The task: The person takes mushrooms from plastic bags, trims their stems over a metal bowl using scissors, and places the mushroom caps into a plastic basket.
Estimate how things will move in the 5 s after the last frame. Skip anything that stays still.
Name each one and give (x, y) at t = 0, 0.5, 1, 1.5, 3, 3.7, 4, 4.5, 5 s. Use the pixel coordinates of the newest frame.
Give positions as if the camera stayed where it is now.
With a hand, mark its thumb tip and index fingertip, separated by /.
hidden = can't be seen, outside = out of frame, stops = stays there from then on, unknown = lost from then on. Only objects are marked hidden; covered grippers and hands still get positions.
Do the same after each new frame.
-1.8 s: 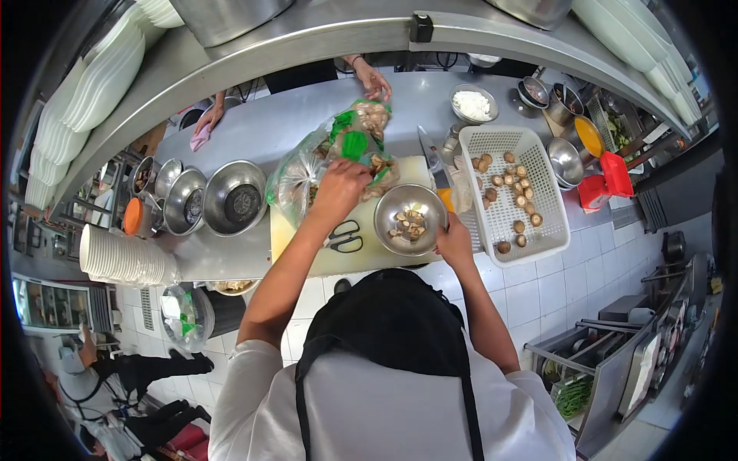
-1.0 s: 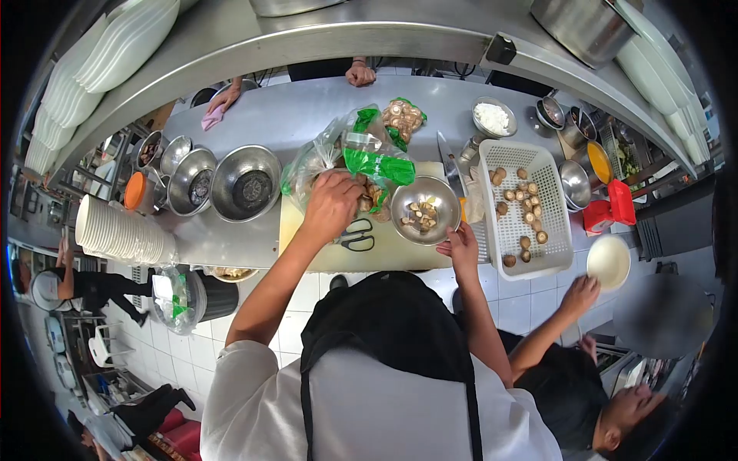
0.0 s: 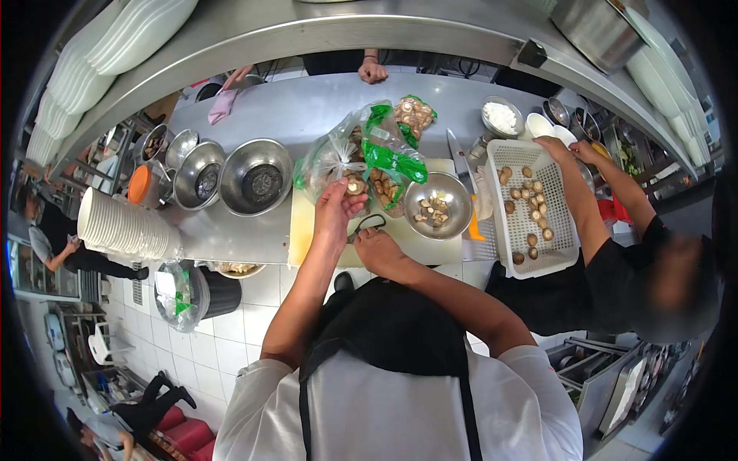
black-handled scissors: (366, 228) (377, 234) (366, 231) (392, 247) (472, 249) (471, 262) (474, 256) (458, 241) (454, 238)
brown mushroom: (355, 186) (318, 194) (361, 201) (380, 193) (430, 212) (525, 183) hidden hidden hidden
brown mushroom: hidden hidden hidden hidden hidden hidden hidden (389, 184) (426, 214)
left hand: (343, 180)/(352, 181) (307, 191)/(316, 186) (352, 197)/(365, 192) (373, 185)/(382, 184) (424, 207)/(428, 202) (519, 184)/(513, 167) (390, 189)/(395, 181) (397, 196)/(393, 176) (422, 207)/(428, 207)
right hand: (364, 250)/(362, 243) (381, 250)/(384, 242) (372, 237)/(370, 230) (382, 263)/(390, 238) (471, 238)/(455, 246) (465, 258)/(458, 263) (469, 256)/(462, 257) (453, 260)/(463, 240) (459, 258)/(467, 233)

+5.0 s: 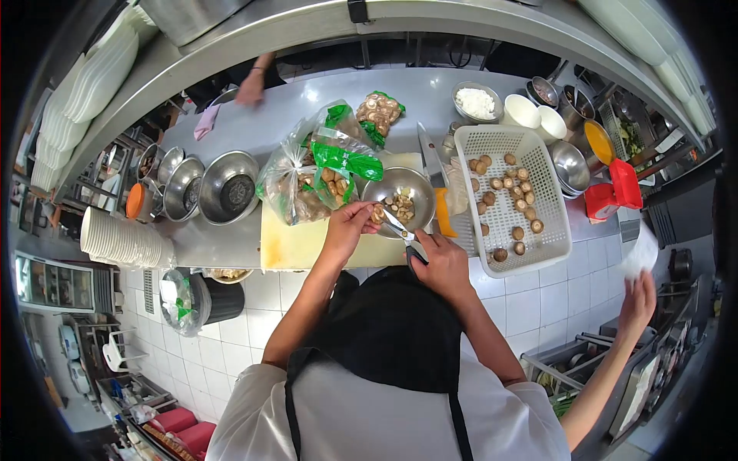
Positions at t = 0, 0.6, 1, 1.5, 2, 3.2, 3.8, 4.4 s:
black-handled scissors: (406, 236) (408, 246) (410, 245) (417, 245) (417, 251) (386, 134) (457, 126) (423, 239)
brown mushroom: (376, 213) (380, 214) (382, 210) (391, 190) hidden hidden hidden hidden
brown mushroom: hidden hidden hidden hidden hidden (309, 212) (328, 215) (387, 213)
left hand: (370, 206)/(378, 205) (374, 208)/(382, 207) (381, 208)/(380, 208) (401, 196)/(395, 176) (338, 178)/(335, 178) (314, 216)/(306, 200) (317, 215)/(325, 204) (377, 206)/(385, 206)
right hand: (413, 258)/(421, 231) (410, 246)/(396, 255) (403, 250)/(402, 253) (410, 246)/(409, 257) (409, 253)/(408, 260) (391, 141)/(396, 135) (455, 135)/(467, 119) (427, 257)/(434, 232)

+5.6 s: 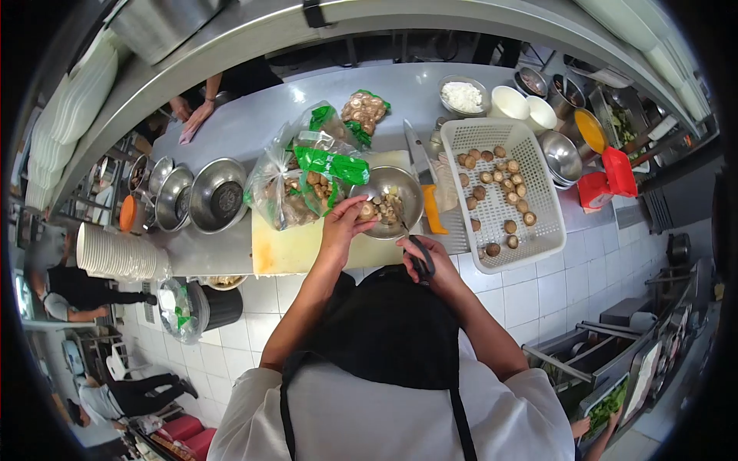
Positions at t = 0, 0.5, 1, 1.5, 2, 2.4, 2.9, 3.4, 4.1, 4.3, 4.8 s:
black-handled scissors: (413, 244) (408, 262) (405, 261) (405, 259) (399, 259) (392, 248) (399, 244) (410, 243) (408, 255) (405, 252) (399, 255)
brown mushroom: hidden hidden hidden hidden hidden (349, 203) (375, 216) (365, 216) hidden hidden hidden
left hand: (358, 204)/(365, 198) (424, 185)/(423, 168) (314, 194)/(318, 189) (316, 193)/(307, 192) (305, 185)/(294, 189) (343, 202)/(344, 195) (365, 214)/(373, 209) (358, 213)/(364, 205) (362, 179)/(359, 171) (317, 190)/(314, 193) (315, 192)/(311, 185)
right hand: (405, 240)/(399, 250) (398, 264)/(396, 261) (397, 267)/(399, 260) (396, 265)/(395, 258) (390, 269)/(393, 259) (390, 268)/(400, 242) (403, 264)/(412, 240) (405, 236)/(393, 248) (399, 261)/(399, 260) (396, 260)/(397, 257) (389, 262)/(391, 255)

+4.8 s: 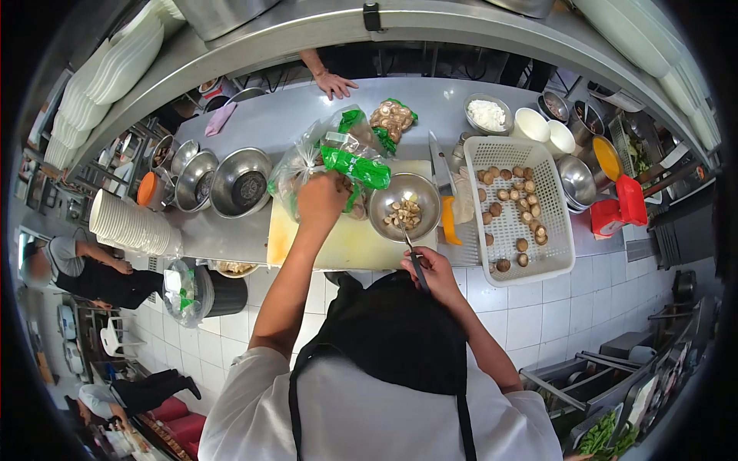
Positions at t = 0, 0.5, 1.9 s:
black-handled scissors: (414, 258) (404, 244) (409, 249)
brown mushroom: hidden (369, 202) (390, 219)
left hand: (340, 188)/(336, 181) (364, 204)/(364, 191) (387, 216)/(393, 213)
right hand: (404, 264)/(405, 258) (402, 258)/(414, 233) (405, 266)/(417, 251)

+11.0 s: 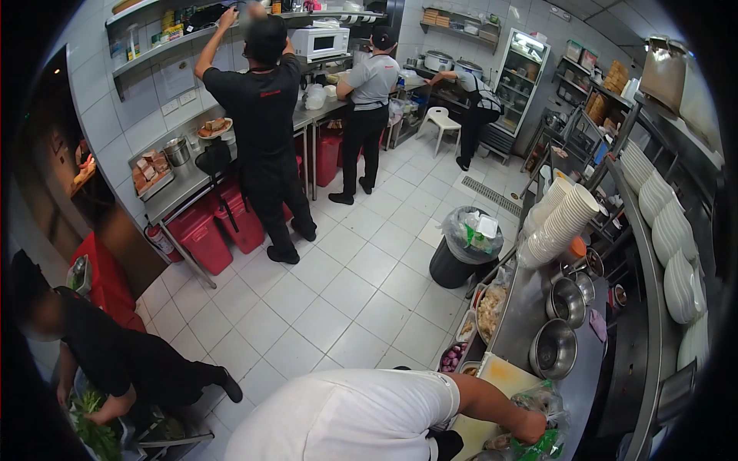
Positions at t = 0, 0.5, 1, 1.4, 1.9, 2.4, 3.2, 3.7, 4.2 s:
brown mushroom: hidden hidden hidden (519, 458) outside outside outside hidden hidden

